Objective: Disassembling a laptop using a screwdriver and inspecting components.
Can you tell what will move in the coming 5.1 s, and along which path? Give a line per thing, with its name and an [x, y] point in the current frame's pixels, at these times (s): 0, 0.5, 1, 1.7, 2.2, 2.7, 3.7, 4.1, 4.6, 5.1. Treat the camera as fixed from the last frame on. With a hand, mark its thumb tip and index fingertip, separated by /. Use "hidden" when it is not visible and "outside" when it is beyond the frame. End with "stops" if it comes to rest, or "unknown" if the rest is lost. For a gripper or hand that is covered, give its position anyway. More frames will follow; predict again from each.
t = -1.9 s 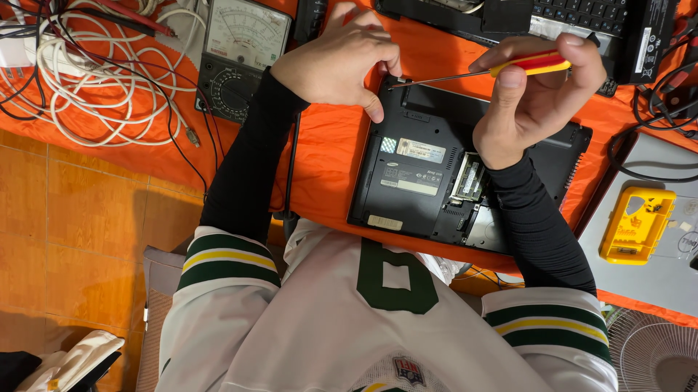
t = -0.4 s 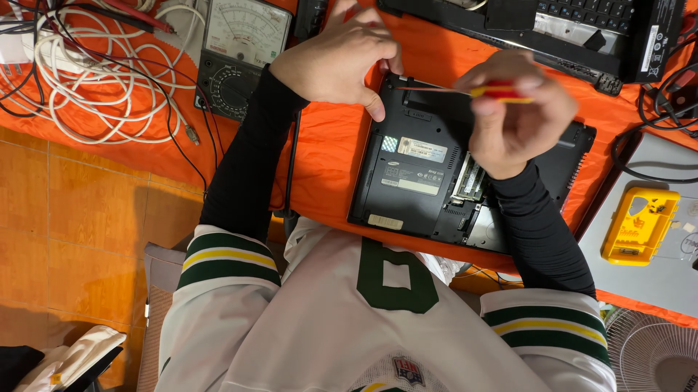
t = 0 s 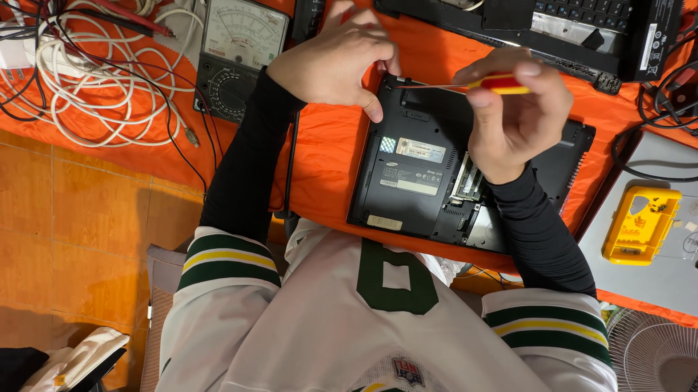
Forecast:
red and yellow screwdriver: [478, 85] [484, 80] [478, 81] [487, 81] [491, 76] [491, 76] [493, 74] [491, 77] [474, 86] [422, 60]
right hand: [473, 95]/[519, 64] [486, 85]/[538, 56] [481, 90]/[529, 61] [490, 91]/[544, 59] [499, 79]/[554, 50] [498, 80]/[553, 50] [503, 78]/[558, 46] [500, 83]/[554, 52] [471, 99]/[509, 72] [398, 79]/[407, 41]

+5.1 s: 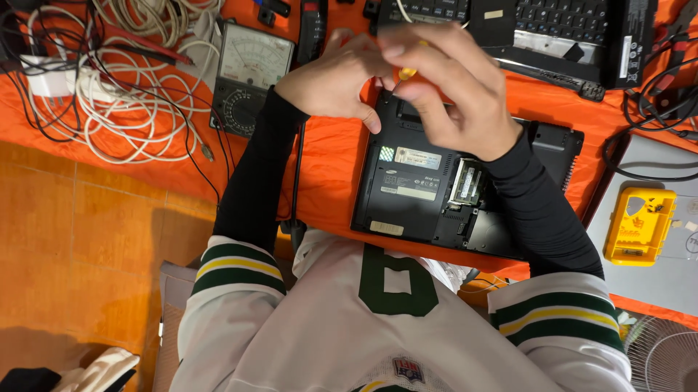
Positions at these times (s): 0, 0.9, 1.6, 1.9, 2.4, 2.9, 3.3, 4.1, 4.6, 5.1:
red and yellow screwdriver: [407, 74] [416, 83] [413, 75] [412, 72] [407, 69] [404, 64] [419, 59] [420, 83] [411, 88] [403, 93]
left hand: [377, 136]/[385, 94] [372, 128]/[384, 82] [375, 126]/[394, 68] [343, 204]/[351, 177] [340, 335]/[339, 335] [403, 373]/[409, 361] [365, 333]/[411, 326] [387, 88]/[394, 68] [384, 81]/[383, 73] [384, 76]/[380, 70]
right hand: [387, 92]/[392, 58] [404, 95]/[397, 65] [406, 102]/[402, 70] [412, 81]/[404, 50] [406, 77]/[398, 41] [405, 76]/[397, 40] [413, 71]/[410, 29] [417, 92]/[409, 60] [424, 90]/[412, 59] [406, 102]/[408, 76]

